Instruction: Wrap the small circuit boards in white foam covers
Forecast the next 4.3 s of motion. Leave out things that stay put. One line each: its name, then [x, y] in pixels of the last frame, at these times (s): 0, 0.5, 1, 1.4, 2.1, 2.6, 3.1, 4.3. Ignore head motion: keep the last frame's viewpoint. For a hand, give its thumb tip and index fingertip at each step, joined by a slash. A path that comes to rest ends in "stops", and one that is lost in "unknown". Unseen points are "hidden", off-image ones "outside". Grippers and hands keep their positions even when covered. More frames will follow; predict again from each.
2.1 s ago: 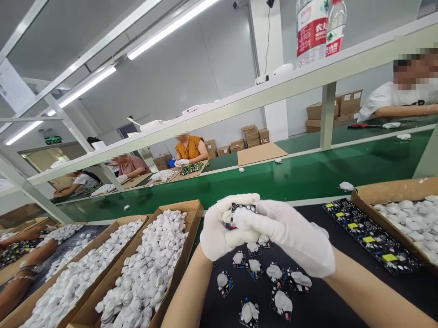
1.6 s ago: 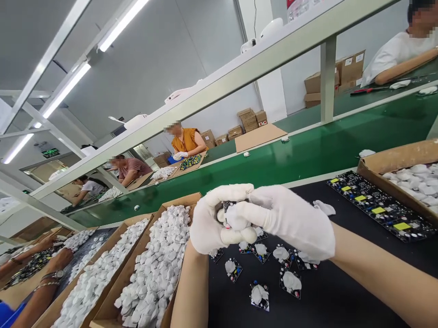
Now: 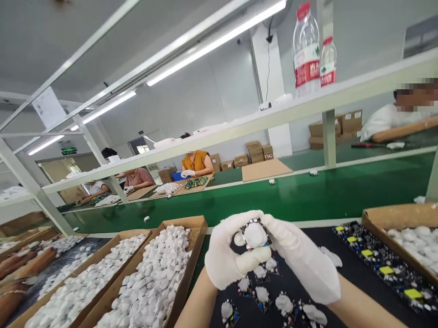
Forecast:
small black circuit board: [254, 234] [256, 232] [245, 237] [246, 237] [254, 234] [254, 236] [252, 235] [240, 253]
white foam cover: [255, 235] [257, 236] [243, 240] [245, 241] [254, 241] [255, 241] [259, 237] [250, 261]
left hand: [269, 250]/[258, 212] [268, 246]/[253, 211] [262, 244]/[242, 213] [258, 241]/[242, 213] [259, 238]/[250, 218] [259, 239]/[251, 219] [267, 246]/[254, 216] [262, 262]/[253, 230]
right hand: [256, 214]/[248, 244] [245, 232]/[258, 248] [237, 238]/[229, 229] [240, 240]/[232, 224] [249, 232]/[236, 226] [244, 238]/[242, 240] [252, 236]/[242, 222] [232, 262]/[223, 243]

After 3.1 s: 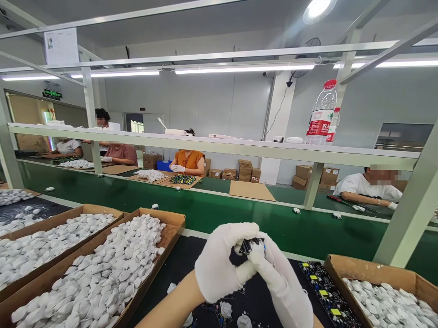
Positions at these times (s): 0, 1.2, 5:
small black circuit board: [250, 247] [241, 260] [250, 228]
white foam cover: [257, 251] [249, 270] [257, 234]
left hand: [260, 261]/[257, 230] [258, 273]/[260, 243] [239, 242]/[237, 220]
right hand: [255, 248]/[242, 233] [230, 267]/[225, 247] [249, 235]/[249, 213]

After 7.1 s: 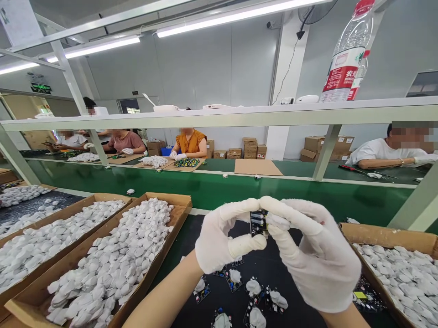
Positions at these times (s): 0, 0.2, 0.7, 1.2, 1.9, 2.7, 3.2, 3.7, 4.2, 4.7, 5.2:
white foam cover: [276, 220] [272, 220] [270, 223] [272, 218] [276, 219] [275, 218] [273, 219] [270, 219] [269, 220] [264, 222] [264, 222]
left hand: [265, 245]/[257, 202] [267, 244]/[264, 201] [262, 236]/[254, 201] [266, 240]/[259, 204] [269, 235]/[263, 205] [266, 236]/[262, 207] [265, 234]/[261, 204] [263, 235]/[259, 201] [261, 228]/[261, 199] [257, 225]/[261, 204] [259, 225]/[263, 208]
right hand: [272, 221]/[276, 200] [272, 231]/[267, 199] [262, 222]/[261, 190] [264, 218]/[256, 195] [266, 210]/[254, 195] [263, 217]/[254, 197] [261, 217]/[255, 196] [259, 213]/[253, 197] [256, 219]/[256, 193] [257, 215]/[247, 200] [258, 218]/[248, 210]

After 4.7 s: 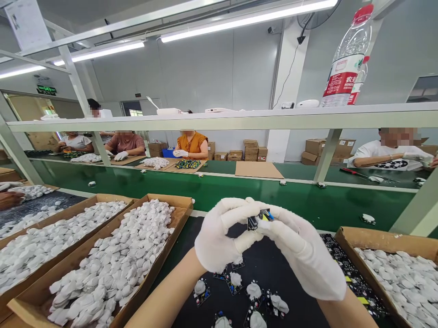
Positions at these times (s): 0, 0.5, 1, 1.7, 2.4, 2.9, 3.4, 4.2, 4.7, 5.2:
small black circuit board: [259, 220] [260, 222] [262, 227] [265, 232] [261, 225] [259, 223] [256, 227] [259, 232] [256, 228] [256, 234]
white foam cover: [265, 225] [265, 225] [269, 230] [272, 233] [268, 230] [262, 227] [256, 227] [258, 233] [257, 228] [258, 237]
left hand: [258, 227]/[262, 207] [260, 228]/[264, 210] [263, 229]/[269, 220] [267, 236]/[276, 223] [266, 234]/[268, 212] [263, 234]/[263, 212] [271, 244]/[260, 210] [273, 255]/[265, 212] [268, 251]/[262, 210] [265, 246]/[261, 222]
right hand: [259, 218]/[249, 203] [259, 220]/[249, 213] [258, 224]/[251, 214] [263, 219]/[262, 231] [265, 220]/[272, 235] [262, 220]/[264, 234] [264, 219]/[263, 236] [256, 231]/[257, 230] [255, 223]/[263, 239] [252, 239]/[256, 246]

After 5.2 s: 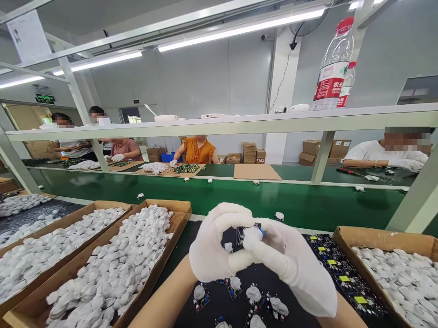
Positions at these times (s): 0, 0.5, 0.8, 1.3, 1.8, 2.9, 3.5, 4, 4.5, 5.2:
small black circuit board: [250, 235] [248, 235] [250, 235] [250, 234] [251, 236] [246, 243] [242, 242] [242, 240] [241, 224] [248, 224]
white foam cover: [252, 238] [251, 236] [253, 237] [253, 237] [254, 240] [254, 242] [251, 242] [250, 240] [246, 224] [252, 222]
left hand: [259, 247]/[255, 223] [261, 247]/[252, 222] [257, 244]/[254, 224] [259, 242]/[254, 222] [267, 250]/[257, 222] [269, 261]/[255, 228] [264, 260]/[250, 228] [261, 254]/[249, 228] [238, 220]/[251, 206] [254, 228]/[252, 209]
right hand: [245, 240]/[250, 246] [246, 232]/[254, 244] [239, 239]/[251, 245] [242, 233]/[252, 242] [257, 221]/[256, 239] [244, 242]/[262, 248] [239, 239]/[242, 250] [235, 236]/[234, 249] [245, 216]/[245, 229] [248, 212]/[250, 228]

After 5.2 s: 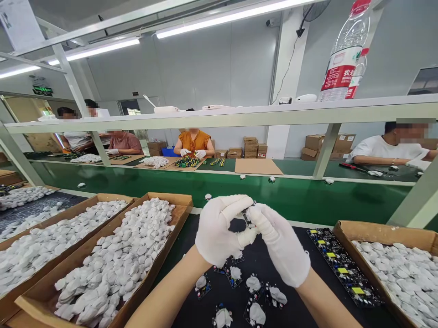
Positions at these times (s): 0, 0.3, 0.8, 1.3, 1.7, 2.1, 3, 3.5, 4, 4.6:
small black circuit board: [250, 217] [249, 218] [251, 224] [261, 263] [257, 224] [274, 210] [262, 211] [263, 219] [265, 223] [265, 225]
white foam cover: [254, 215] [253, 216] [256, 223] [270, 259] [260, 229] [278, 219] [265, 212] [266, 220] [267, 225] [268, 227]
left hand: [255, 221]/[254, 202] [262, 225]/[257, 203] [268, 240]/[259, 208] [284, 275]/[277, 242] [263, 241]/[265, 205] [280, 239]/[271, 207] [271, 225]/[262, 192] [277, 230]/[269, 199] [278, 240]/[265, 204] [273, 232]/[271, 209]
right hand: [250, 205]/[251, 221] [252, 206]/[251, 223] [253, 210]/[236, 214] [259, 255]/[244, 235] [257, 219]/[247, 213] [281, 210]/[276, 221] [261, 206]/[263, 214] [257, 213]/[259, 220] [273, 204]/[259, 218] [255, 222]/[253, 222]

